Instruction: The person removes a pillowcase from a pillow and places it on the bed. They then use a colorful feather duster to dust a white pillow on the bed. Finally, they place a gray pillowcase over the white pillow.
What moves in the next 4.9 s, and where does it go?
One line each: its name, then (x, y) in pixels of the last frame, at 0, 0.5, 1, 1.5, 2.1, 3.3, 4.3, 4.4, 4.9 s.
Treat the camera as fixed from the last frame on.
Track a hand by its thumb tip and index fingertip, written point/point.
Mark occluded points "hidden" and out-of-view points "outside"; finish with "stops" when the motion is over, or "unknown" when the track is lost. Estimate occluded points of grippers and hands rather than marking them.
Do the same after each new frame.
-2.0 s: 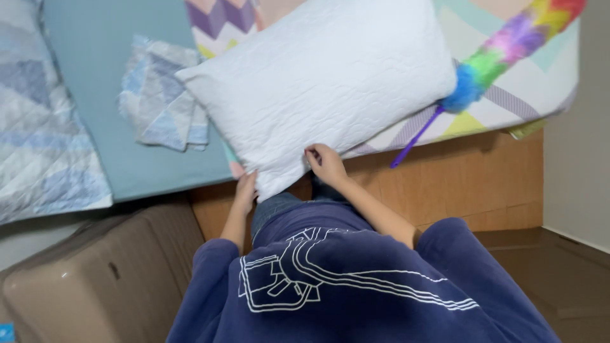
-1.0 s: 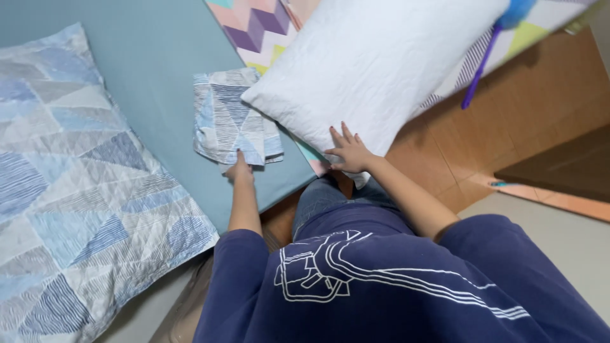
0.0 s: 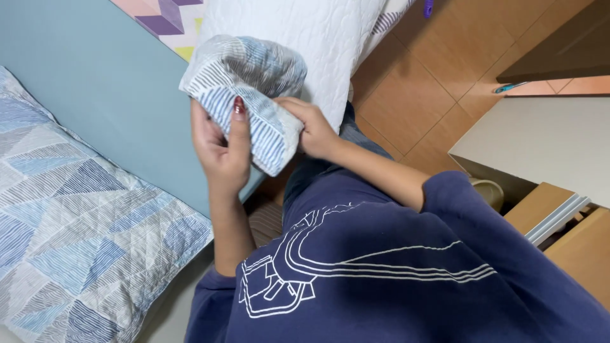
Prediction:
gray and blue patterned pillowcase: (246, 95) (242, 99) (302, 53) (335, 5) outside outside outside outside outside
left hand: (240, 112)/(224, 92) (210, 100)/(223, 63) (300, 128)/(295, 93) (293, 56)/(292, 42) (349, 14)/outside outside (316, 51)/(293, 76) (307, 58)/(292, 69) (318, 17)/(292, 16)
right hand: (278, 124)/(267, 106) (281, 171)/(297, 82) (309, 100)/(314, 46) outside outside outside (389, 51)/(383, 65) (391, 42)/(383, 48) (391, 53)/(386, 69)

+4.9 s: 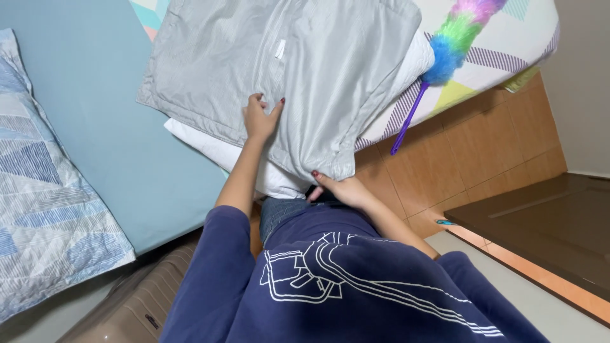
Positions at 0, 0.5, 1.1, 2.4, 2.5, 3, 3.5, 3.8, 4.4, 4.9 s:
gray and blue patterned pillowcase: (281, 71) (288, 66) (268, 99) (270, 82) (272, 80) (275, 86) (187, 85) (180, 106) (207, 133) (190, 146)
left hand: (282, 105)/(261, 93) (324, 157)/(319, 144) (298, 199)/(288, 200) (290, 137)/(266, 123) (285, 134)/(263, 120) (278, 136)/(267, 124) (154, 112)/(151, 107) (148, 145)/(144, 138) (137, 175)/(141, 170) (131, 177)/(124, 168)
right hand: (317, 174)/(312, 182) (317, 194)/(312, 185) (311, 95)/(303, 74) (335, 100)/(334, 88) (331, 102)/(330, 91) (333, 79)/(338, 66) (289, 39)/(293, 9) (253, 77)/(276, 34) (257, 136)/(256, 122) (263, 175)/(260, 156)

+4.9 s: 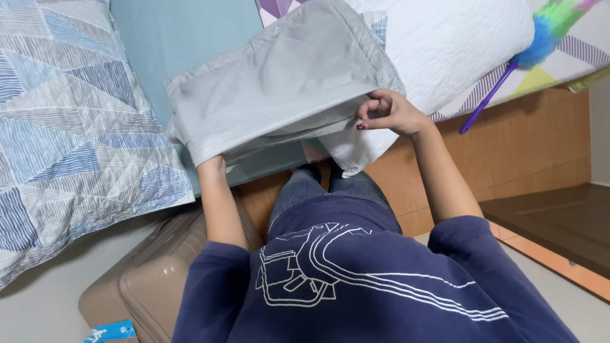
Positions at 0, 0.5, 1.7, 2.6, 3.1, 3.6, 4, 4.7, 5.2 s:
white quilted pillow: (429, 48) (429, 48) (407, 76) (455, 35) (461, 73) (469, 121) (344, 137) (341, 150) (302, 130)
gray and blue patterned pillowcase: (281, 91) (281, 91) (308, 95) (286, 76) (292, 60) (270, 79) (275, 48) (273, 52) (290, 56)
left hand: (203, 119)/(193, 110) (231, 128)/(220, 120) (267, 120)/(265, 103) (227, 80)/(233, 65) (225, 40)/(259, 27) (237, 25)/(263, 16) (188, 59)/(212, 48) (239, 73)/(268, 47) (324, 121)/(356, 114)
right hand: (365, 126)/(364, 107) (388, 116)/(385, 99) (468, 70)/(459, 99) (521, 41)/(512, 43) unknown

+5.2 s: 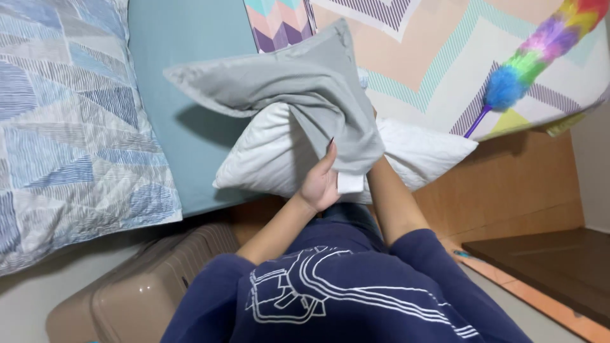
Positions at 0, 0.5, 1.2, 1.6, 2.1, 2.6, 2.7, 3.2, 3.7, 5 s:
white quilted pillow: (305, 157) (370, 162) (361, 147) (344, 131) (360, 136) (370, 153) (373, 152) (385, 153) (371, 158) (400, 170)
gray and blue patterned pillowcase: (300, 91) (286, 88) (280, 84) (284, 66) (302, 64) (280, 96) (281, 93) (287, 121) (273, 124) (274, 130)
left hand: (328, 147)/(357, 143) (255, 152)/(232, 131) (252, 156)/(236, 138) (242, 135)/(224, 128) (259, 159)/(259, 145) (287, 163)/(285, 153) (281, 165)/(281, 153) (324, 192)/(329, 180) (299, 197)/(293, 186) (346, 153)/(338, 157)
right hand: (354, 106)/(351, 103) (337, 122)/(350, 108) (285, 153)/(279, 162) (342, 134)/(331, 149) (389, 119)/(376, 122) (305, 183)/(310, 146) (303, 192)/(301, 157) (299, 174)/(296, 153) (334, 162)/(330, 146) (329, 195)/(326, 184)

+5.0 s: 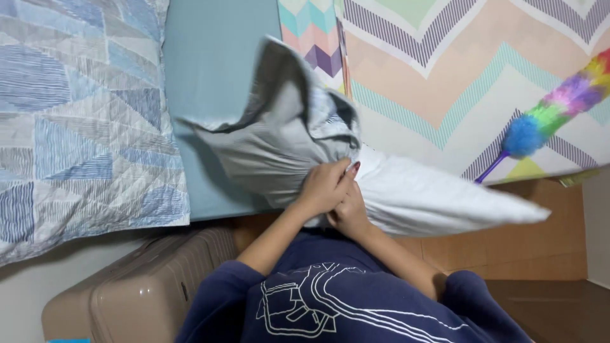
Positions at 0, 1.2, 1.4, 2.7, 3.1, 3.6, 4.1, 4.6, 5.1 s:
white quilted pillow: (400, 191) (375, 149) (373, 148) (372, 148) (340, 140) (342, 139) (341, 137) (341, 143) (364, 163)
gray and blue patterned pillowcase: (281, 133) (286, 115) (281, 99) (259, 143) (236, 135) (244, 138) (235, 139) (241, 140) (219, 135)
left hand: (350, 166)/(341, 169) (338, 169)/(322, 157) (285, 172)/(273, 154) (327, 196)/(326, 197) (270, 176)/(254, 180) (296, 172)/(299, 175) (279, 161)/(272, 173) (290, 174)/(275, 174) (277, 117)/(252, 119)
right hand: (327, 204)/(325, 193) (302, 187)/(307, 171) (301, 182)/(302, 180) (302, 166)/(300, 153) (272, 187)/(266, 175) (275, 173)/(278, 162) (317, 154)/(314, 140) (337, 93)/(347, 94) (332, 156)/(341, 154)

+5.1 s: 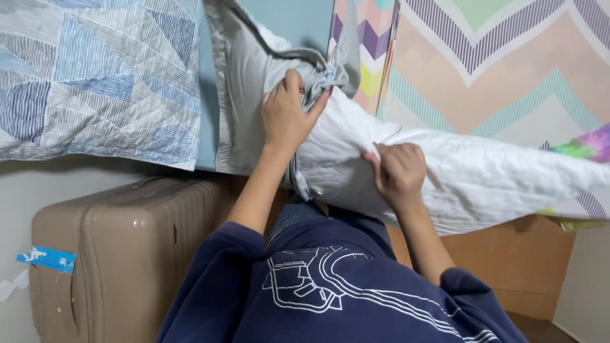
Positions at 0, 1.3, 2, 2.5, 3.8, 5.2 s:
white quilted pillow: (400, 167) (407, 182) (381, 135) (367, 126) (332, 134) (340, 206)
gray and blue patterned pillowcase: (262, 95) (294, 141) (285, 111) (259, 107) (306, 25) (320, 90)
left hand: (327, 95)/(300, 89) (384, 164)/(367, 157) (309, 139)/(301, 114) (302, 175)/(279, 170) (279, 36)/(261, 22) (346, 205)/(338, 204)
right hand: (370, 151)/(380, 152) (346, 165)/(353, 157) (433, 154)/(450, 142) (406, 191)/(432, 198) (399, 256)/(387, 245) (321, 137)/(331, 116)

